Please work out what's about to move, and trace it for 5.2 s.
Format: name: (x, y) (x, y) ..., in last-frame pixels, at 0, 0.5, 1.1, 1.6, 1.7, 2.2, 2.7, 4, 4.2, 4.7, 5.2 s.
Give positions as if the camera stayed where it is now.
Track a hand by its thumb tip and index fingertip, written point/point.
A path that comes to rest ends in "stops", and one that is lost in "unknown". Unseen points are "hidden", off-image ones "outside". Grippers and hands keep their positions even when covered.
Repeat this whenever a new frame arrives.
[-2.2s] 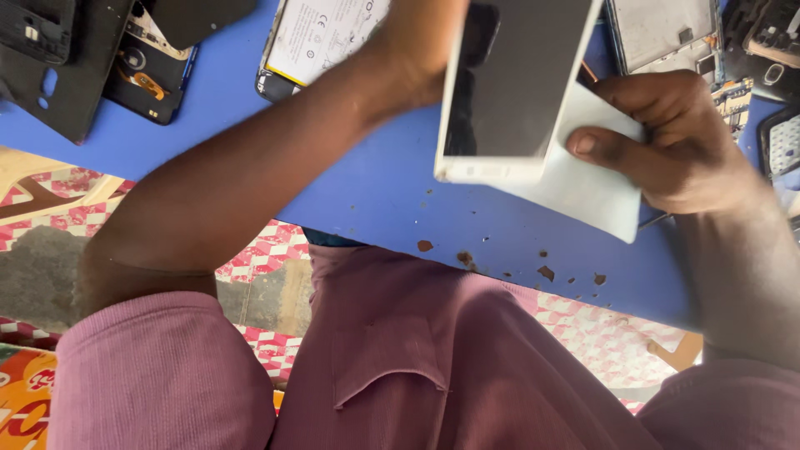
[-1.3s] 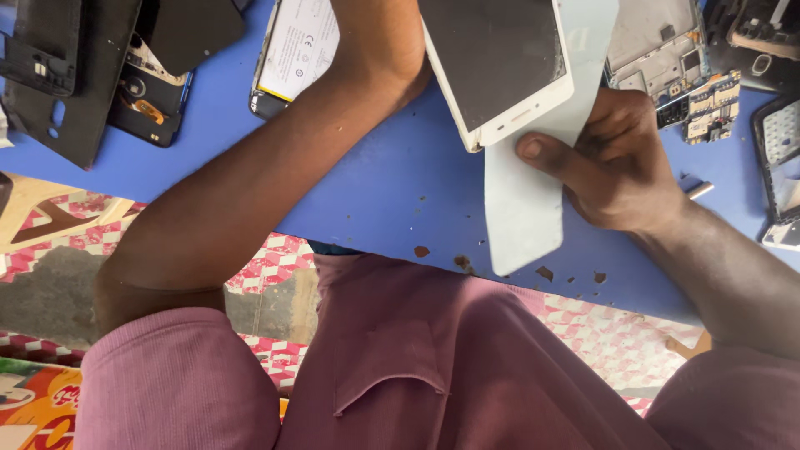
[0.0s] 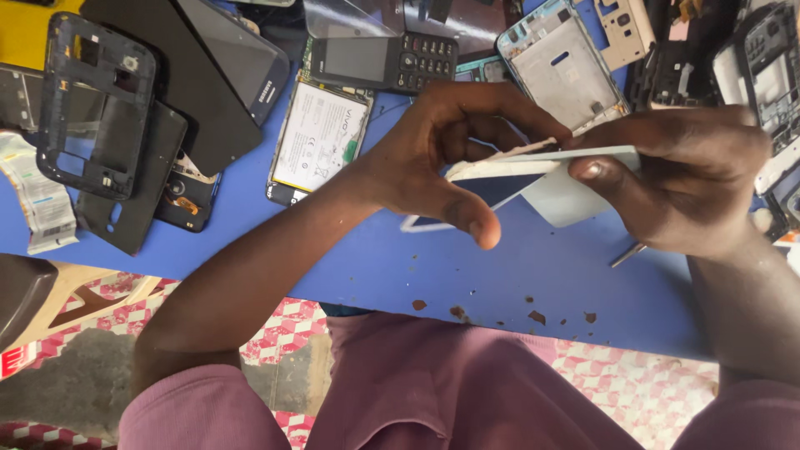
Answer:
white smartphone: (481, 190) (483, 211) (483, 205) (476, 219) (476, 226) (477, 235) (481, 241) (480, 234) (483, 240) stops
pale blue-grey plastic screen protector sheet: (572, 179) (579, 205) (570, 190) (566, 209) (567, 213) (564, 226) (561, 232) (561, 236) (562, 236) (567, 233) (557, 235)
left hand: (477, 244)/(541, 142) (455, 219)/(533, 163) (451, 192)/(523, 160) (463, 200)/(521, 175) (475, 207)/(524, 185) (482, 211)/(514, 202) (500, 191)/(517, 208) (508, 172)/(541, 202) (510, 173)/(550, 199) (506, 163)/(517, 200) (506, 172)/(530, 200)
right hand: (581, 158)/(589, 140) (581, 160)/(577, 154) (578, 162)/(581, 152) (537, 178)/(553, 153) (536, 177)/(546, 159) (525, 174)/(534, 173) (520, 180)/(531, 173) (533, 176)/(542, 172) (537, 180)/(546, 175) (555, 164)/(557, 163) (547, 170)/(546, 167)

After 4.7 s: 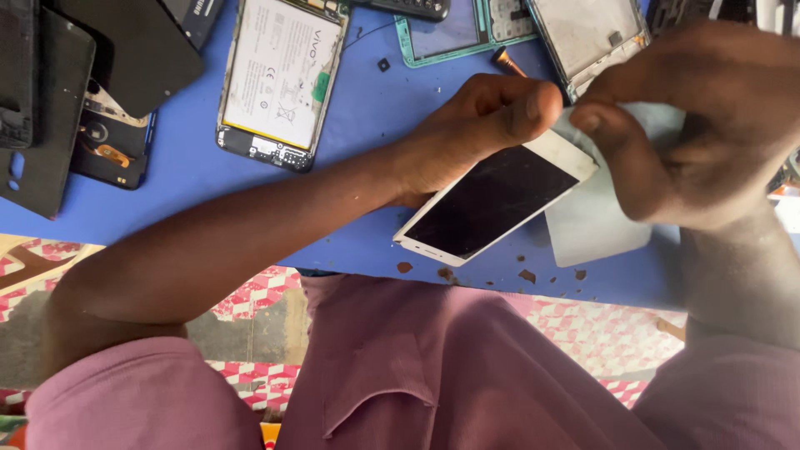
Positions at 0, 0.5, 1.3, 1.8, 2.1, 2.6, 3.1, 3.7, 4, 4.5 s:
white smartphone: (496, 198) (496, 199) (509, 193) (503, 200) (514, 197) (526, 198) (515, 180) (518, 181) (510, 201) (503, 200)
pale blue-grey plastic screen protector sheet: (598, 190) (586, 193) (586, 188) (594, 202) (607, 205) (614, 204) (641, 181) (648, 90) (625, 151) (630, 156)
left hand: (538, 97)/(535, 145) (537, 110)/(551, 145) (523, 99)/(587, 113) (552, 136)/(566, 145) (548, 114)/(569, 122) (567, 105)/(574, 117) (540, 112)/(577, 97) (535, 124)/(592, 62) (559, 138)/(590, 112) (562, 113)/(576, 126)
right hand: (593, 100)/(597, 98) (583, 108)/(583, 104) (599, 103)/(602, 96) (588, 183)/(618, 114) outside outside (680, 114)/(700, 74) (724, 46)/(742, 4) (642, 156)/(657, 99) (597, 133)/(605, 109)

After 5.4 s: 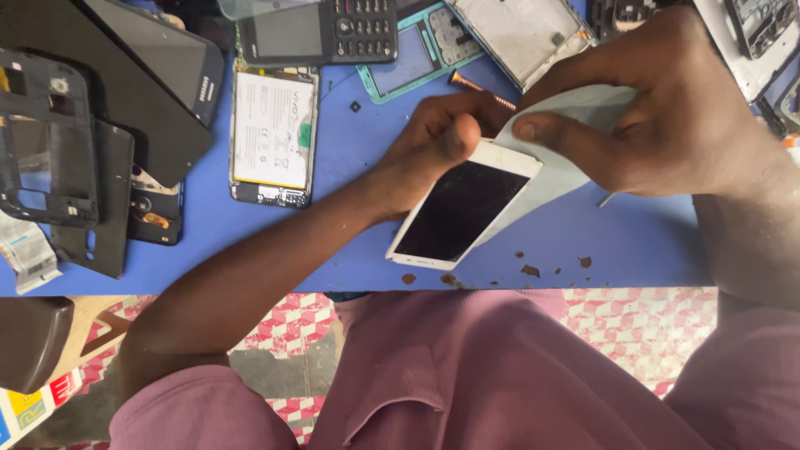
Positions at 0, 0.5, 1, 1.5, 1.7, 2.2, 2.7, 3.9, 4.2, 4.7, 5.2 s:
white smartphone: (464, 206) (470, 221) (471, 221) (468, 219) (468, 220) (462, 226) (463, 224) (469, 229) (468, 229) (468, 218) (464, 221)
pale blue-grey plastic screen protector sheet: (559, 156) (565, 153) (558, 157) (559, 163) (560, 170) (545, 177) (555, 157) (552, 161) (551, 162) (552, 155) (545, 153)
left hand: (466, 145)/(512, 151) (467, 158)/(510, 161) (472, 148)/(517, 161) (466, 151)/(509, 166) (471, 150)/(508, 170) (475, 145)/(515, 167) (473, 154)/(494, 182) (471, 159)/(513, 176) (469, 160)/(523, 166) (445, 159)/(512, 166) (452, 144)/(491, 170)
right hand: (530, 127)/(539, 105) (519, 136)/(525, 117) (511, 139)/(520, 125) (508, 149)/(524, 138) (511, 156)/(523, 150) (512, 163)/(513, 158) (505, 153)/(513, 144) (497, 153)/(499, 137) (496, 152)/(496, 139) (502, 147)/(500, 136) (487, 138)/(500, 133)

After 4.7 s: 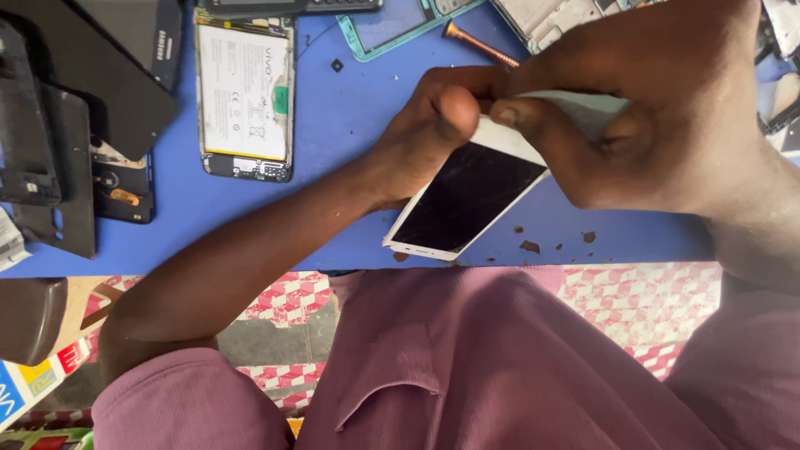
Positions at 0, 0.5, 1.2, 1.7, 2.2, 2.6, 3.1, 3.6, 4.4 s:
white smartphone: (470, 191) (465, 193) (432, 176) (444, 183) (459, 190) (468, 188) (482, 147) (468, 159) (473, 169)
pale blue-grey plastic screen protector sheet: (575, 119) (565, 116) (562, 99) (563, 109) (564, 110) (564, 101) (559, 35) (576, 60) (564, 77)
left hand: (445, 124)/(521, 128) (454, 104)/(497, 132) (445, 35)/(508, 92) (473, 44)/(508, 80) (477, 65)/(505, 128) (481, 73)/(472, 141) (444, 47)/outside (439, 35)/(510, 84) (443, 39)/(458, 121)
right hand: (514, 108)/(512, 95) (495, 96)/(512, 90) (516, 73)/(533, 63) (511, 92)/(525, 82) (507, 93)/(516, 79) (505, 94)/(520, 75) (581, 40)/outside (527, 73)/outside (504, 77)/(573, 5)

